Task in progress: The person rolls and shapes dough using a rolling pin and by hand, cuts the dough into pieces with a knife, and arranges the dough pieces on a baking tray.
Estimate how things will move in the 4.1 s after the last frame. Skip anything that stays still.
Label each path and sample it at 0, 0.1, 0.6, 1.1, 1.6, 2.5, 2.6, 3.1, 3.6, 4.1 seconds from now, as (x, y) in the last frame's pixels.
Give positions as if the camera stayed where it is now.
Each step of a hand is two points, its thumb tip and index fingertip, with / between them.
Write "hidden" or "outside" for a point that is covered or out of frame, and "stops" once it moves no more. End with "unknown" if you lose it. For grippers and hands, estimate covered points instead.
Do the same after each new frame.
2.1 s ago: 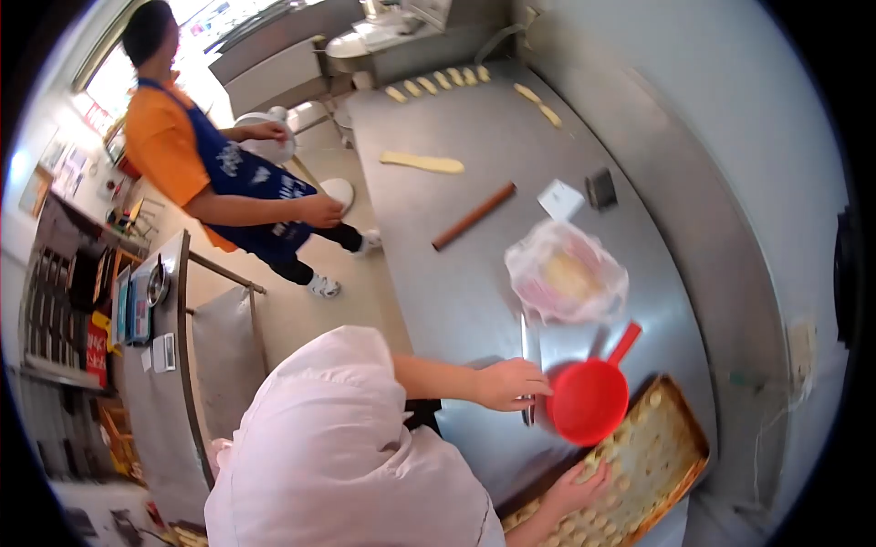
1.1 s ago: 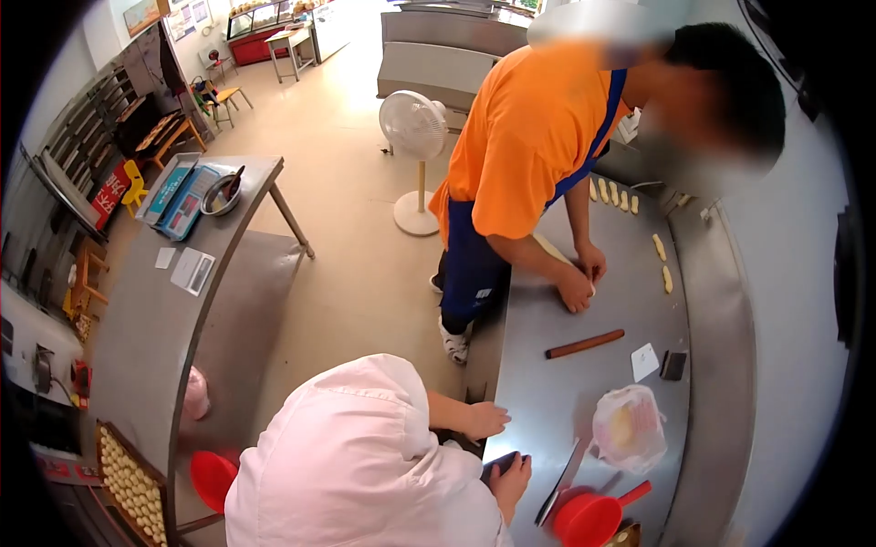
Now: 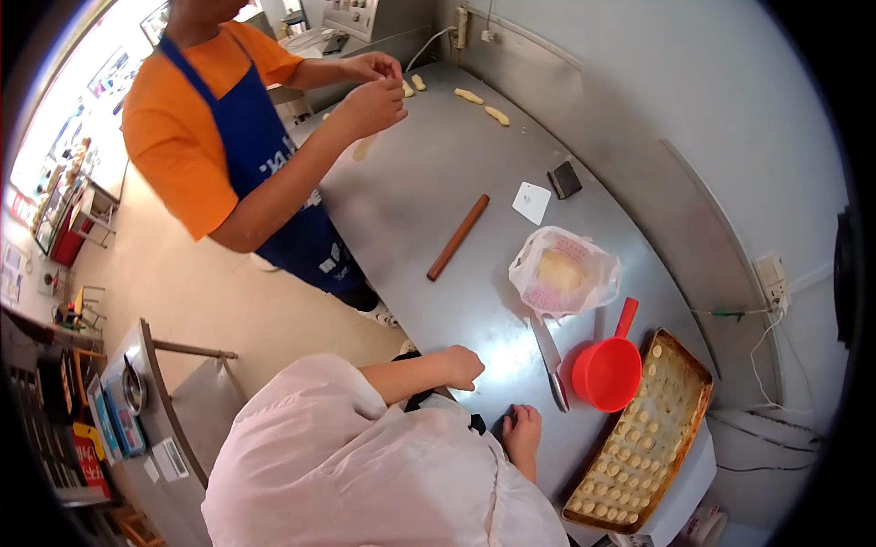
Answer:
white plastic dough scraper: (531, 202) (531, 202) (531, 202) (529, 196) (525, 139) (485, 142) (493, 143) (470, 144) stops
elongated piece of pale dough: (497, 116) (497, 116) (497, 116) (497, 116) (497, 116) (497, 116) (497, 116) (446, 129) (465, 155) (490, 313)
left hand: (464, 387)/(464, 375) (465, 371)/(468, 357) (418, 246)/(424, 237) (415, 240)/(420, 235) (416, 240)/(420, 235) (417, 252)/(422, 246) (416, 255)/(421, 249) (419, 252)/(422, 246) (416, 265)/(417, 262) (416, 259)/(420, 258)
right hand: (506, 420)/(514, 407) (505, 411)/(513, 399) (483, 247)/(492, 237) (512, 201)/(528, 193) (530, 131)/(536, 134) (487, 133)/(489, 135) (491, 136)/(498, 137) (444, 129)/(456, 122) (474, 154)/(467, 147) (475, 323)/(487, 312)

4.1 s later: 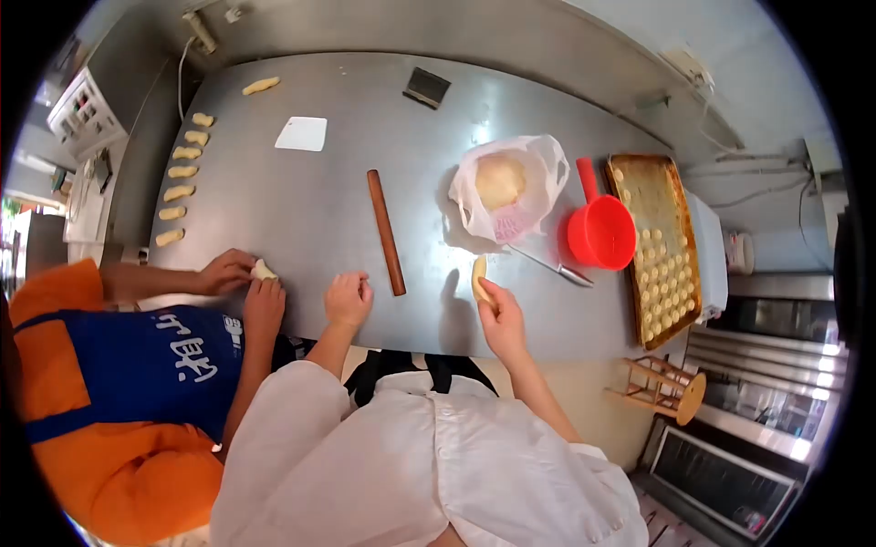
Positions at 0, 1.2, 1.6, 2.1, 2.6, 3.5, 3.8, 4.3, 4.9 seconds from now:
elongated piece of pale dough: (480, 280) hidden (474, 303) stops
white plastic bag with dough: (506, 187) (513, 165) (510, 183) (534, 154) (523, 159) stops
left hand: (362, 285)/(364, 281) (501, 300)/(484, 272) (494, 223)/(457, 210) (519, 146)/(501, 136) (467, 254)/(443, 224) (497, 309)/(487, 273) (501, 325)/(474, 293) (486, 324)/(485, 327) (477, 333)/(470, 312)
right hand: (480, 303)/(478, 282) (508, 208)/(504, 191) (531, 155)/(543, 139) (558, 131)/(559, 121) (528, 236)/(528, 213) (527, 323)/(529, 301) (534, 319)/(537, 301) (489, 320)/(481, 319) (491, 334)/(491, 331)

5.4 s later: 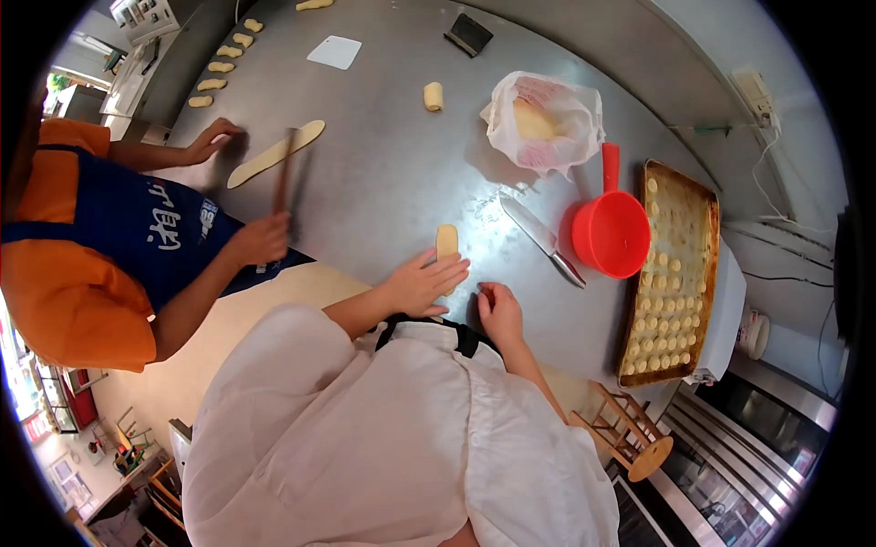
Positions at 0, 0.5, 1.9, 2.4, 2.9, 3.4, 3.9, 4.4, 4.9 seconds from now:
wooden rolling pin: (283, 189) (283, 189) (440, 215) (441, 227) (454, 288) (448, 270) (452, 289) (450, 314) (449, 302)
left hand: (444, 307)/(460, 265) (429, 289)/(440, 256) (438, 230)/(429, 192) (455, 219)/(457, 205) (452, 229)/(446, 216) (425, 276)/(416, 242) (431, 305)/(420, 272) (436, 315)/(434, 281) (430, 313)/(423, 280)
right hand: (480, 296)/(485, 287) (462, 294)/(464, 274) (467, 208)/(483, 178) (470, 249)/(472, 216) (489, 295)/(486, 285) (470, 291)/(475, 264) (472, 304)/(477, 275) (465, 317)/(474, 292) (468, 315)/(471, 289)

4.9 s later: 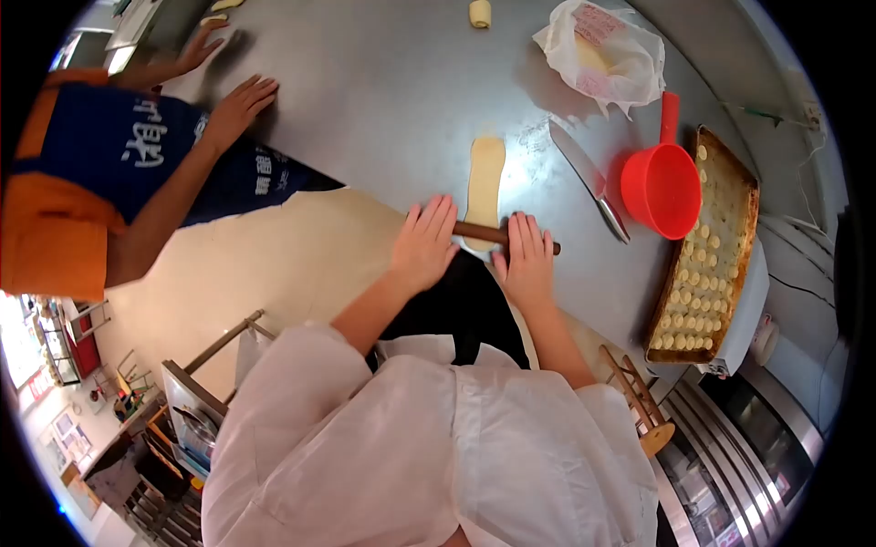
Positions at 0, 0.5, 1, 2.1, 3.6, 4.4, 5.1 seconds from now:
elongated piece of pale dough: (485, 191) (485, 191) (485, 191) (488, 184) (483, 167) (477, 178) (481, 152)
wooden rolling pin: (483, 232) (487, 182) (486, 139) (400, 13) stops
left hand: (457, 246)/(454, 205) (472, 218)/(463, 175) (472, 131)/(462, 92) (481, 141)/(483, 132) (495, 151)/(490, 107) (508, 136)/(485, 91) (466, 127)/(461, 92)
right hand: (502, 252)/(510, 222) (501, 175)/(518, 141) (493, 115)/(513, 82) (501, 135)/(496, 125) (491, 200)/(488, 192) (482, 276)/(480, 230) (493, 186)/(506, 143)

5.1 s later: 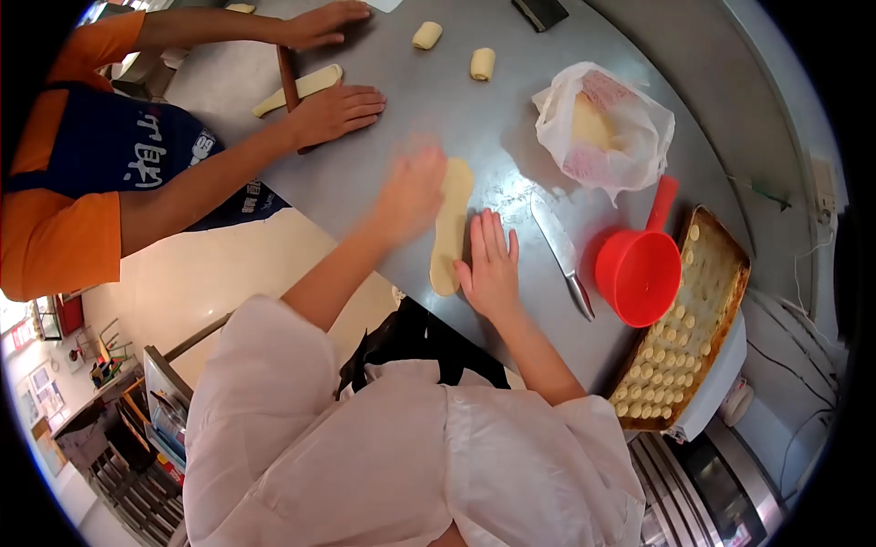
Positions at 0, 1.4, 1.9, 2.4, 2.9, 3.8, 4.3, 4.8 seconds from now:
elongated piece of pale dough: (450, 226) (445, 229) (445, 235) (446, 238) (442, 249) (442, 258) (440, 269) (442, 269)
left hand: (441, 195)/(442, 156) (425, 215)/(427, 188) (446, 182)/(447, 171) (444, 188)/(447, 161) (435, 214)/(436, 181) (443, 216)/(448, 193) (437, 231)/(449, 204) (433, 277)/(443, 239)
right hand: (457, 261)/(477, 219) (478, 228)/(480, 199) (461, 187)/(457, 176) (462, 187)/(459, 159) (458, 213)/(458, 183) (461, 214)/(456, 186) (457, 229)/(453, 200) (444, 274)/(451, 239)

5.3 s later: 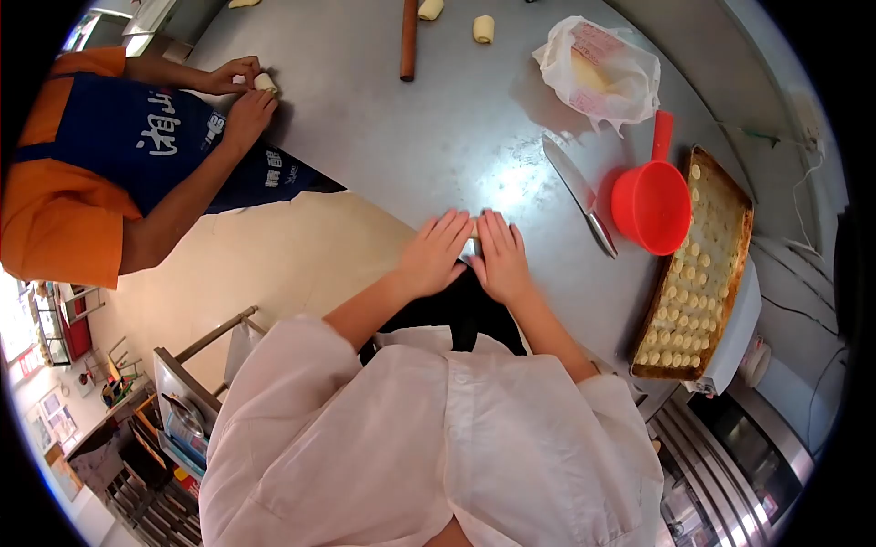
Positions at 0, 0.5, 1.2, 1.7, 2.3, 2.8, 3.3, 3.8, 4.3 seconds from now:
elongated piece of pale dough: (474, 227) (469, 251) (479, 258) (513, 153) (491, 139) stops
steel kitchen knife: (580, 194) (580, 194) (582, 193) (555, 212) (517, 179) (506, 175) (505, 170) (498, 171) (524, 157)
left hand: (458, 262)/(469, 221) (454, 272)/(468, 240) (467, 266)/(481, 247) (509, 166)/(509, 133) (489, 153)/(492, 128) (486, 158)/(485, 136) (486, 155)/(485, 137) (485, 156)/(483, 134) (486, 55)/(474, 22)
right hand: (473, 258)/(482, 219) (463, 272)/(476, 237) (585, 246)/(606, 229) (573, 244)/(576, 235) (515, 218)/(524, 212) (510, 214)/(519, 205) (510, 208)/(519, 197) (502, 209)/(509, 205) (530, 202)/(537, 188)

